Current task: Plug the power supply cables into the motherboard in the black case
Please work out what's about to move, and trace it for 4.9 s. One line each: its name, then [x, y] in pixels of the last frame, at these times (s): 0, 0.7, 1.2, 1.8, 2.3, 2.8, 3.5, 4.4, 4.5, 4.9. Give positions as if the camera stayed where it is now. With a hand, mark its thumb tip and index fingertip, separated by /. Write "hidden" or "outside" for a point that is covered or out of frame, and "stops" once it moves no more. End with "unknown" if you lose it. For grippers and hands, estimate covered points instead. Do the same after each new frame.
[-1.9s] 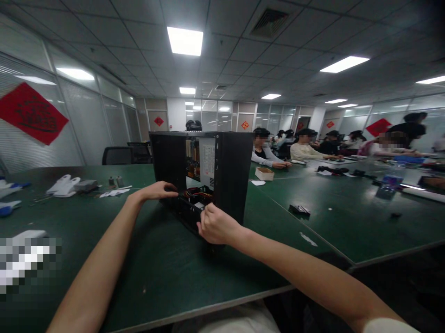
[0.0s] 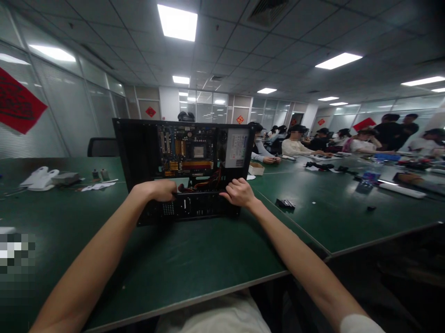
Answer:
black computer case: [189, 171] [181, 173] stops
multicolored power supply cable bundle: [207, 183] [207, 183] [194, 186] [193, 174] [201, 177] [201, 178] [199, 180] [190, 172] [191, 172] [189, 176]
left hand: [173, 201]/[173, 202] [171, 196]/[178, 192] [173, 192]/[173, 191] [189, 180]/[191, 165] [194, 182]/[196, 160] [192, 181]/[197, 157] [189, 180]/[193, 160] [181, 163]/[183, 158] [181, 162]/[183, 159] [182, 166]/[184, 162]
right hand: [220, 193]/[229, 193] [219, 192]/[220, 192] [210, 189]/[209, 190] [185, 165]/[185, 170] [187, 172]/[192, 172] [188, 167]/[197, 176] [185, 176]/[191, 181] [189, 157]/[191, 168] [191, 154]/[193, 168] [193, 164]/[184, 159]

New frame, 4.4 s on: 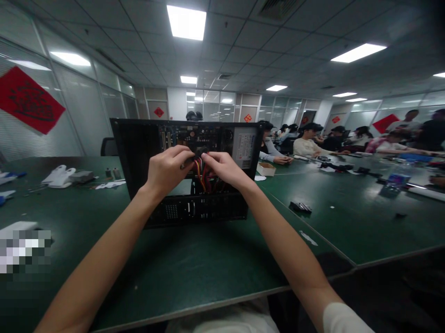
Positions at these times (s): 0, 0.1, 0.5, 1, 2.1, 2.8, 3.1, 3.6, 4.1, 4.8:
multicolored power supply cable bundle: [202, 172] [202, 172] [199, 176] [201, 183] [202, 185] [200, 184] stops
left hand: [193, 163]/[194, 158] [192, 162]/[194, 158] [193, 165]/[195, 162] [192, 174]/[194, 171] [194, 179]/[197, 179] stops
right hand: [201, 156]/[203, 168] [203, 154]/[205, 168] [204, 164]/[195, 158] [212, 173]/[210, 172] [211, 182]/[209, 180] [209, 182]/[208, 179] [204, 178]/[201, 177] [204, 176]/[201, 175] [204, 176]/[200, 176] [208, 177]/[205, 175]

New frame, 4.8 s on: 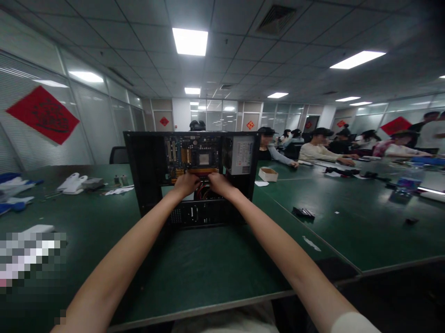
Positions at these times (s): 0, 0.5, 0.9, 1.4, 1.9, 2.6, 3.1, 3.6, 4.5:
left hand: [200, 183]/[199, 183] [199, 183]/[199, 183] [199, 183]/[198, 185] [200, 183]/[199, 184] [199, 183]/[200, 184] [184, 171]/[187, 169] [183, 172]/[187, 169] [183, 172]/[187, 170] [185, 175]/[184, 176]

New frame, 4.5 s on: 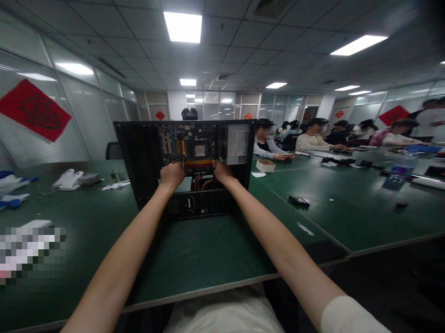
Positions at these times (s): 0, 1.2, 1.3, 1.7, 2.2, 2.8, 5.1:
left hand: [181, 167]/[180, 169] [181, 167]/[184, 168] [181, 167]/[184, 168] [180, 168]/[184, 169] [186, 174]/[191, 176] [191, 180]/[193, 181] unknown
right hand: [217, 167]/[212, 165] [216, 168]/[211, 166] [216, 168]/[211, 166] [216, 167]/[211, 166] [214, 169]/[212, 170] [222, 192]/[226, 191] unknown

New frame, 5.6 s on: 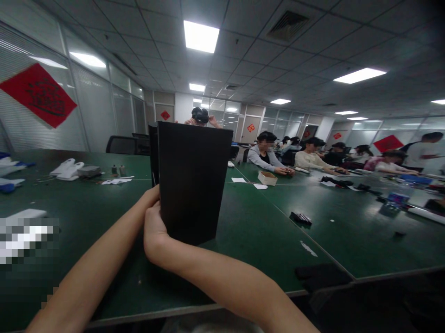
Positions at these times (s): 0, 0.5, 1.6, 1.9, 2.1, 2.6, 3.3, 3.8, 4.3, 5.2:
black computer case: hidden [195, 184] [204, 169] [203, 170] [202, 172] [200, 176] [205, 174] stops

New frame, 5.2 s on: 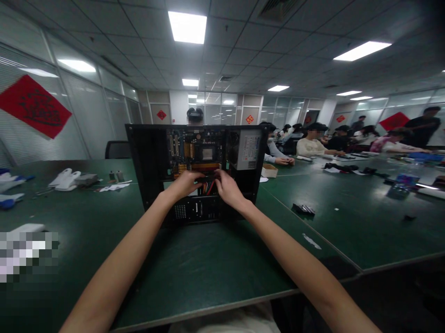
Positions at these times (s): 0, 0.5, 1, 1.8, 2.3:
left hand: [203, 185]/[209, 178] [199, 181]/[204, 176] [203, 178]/[204, 180] [201, 179]/[200, 180] [201, 178]/[200, 180]

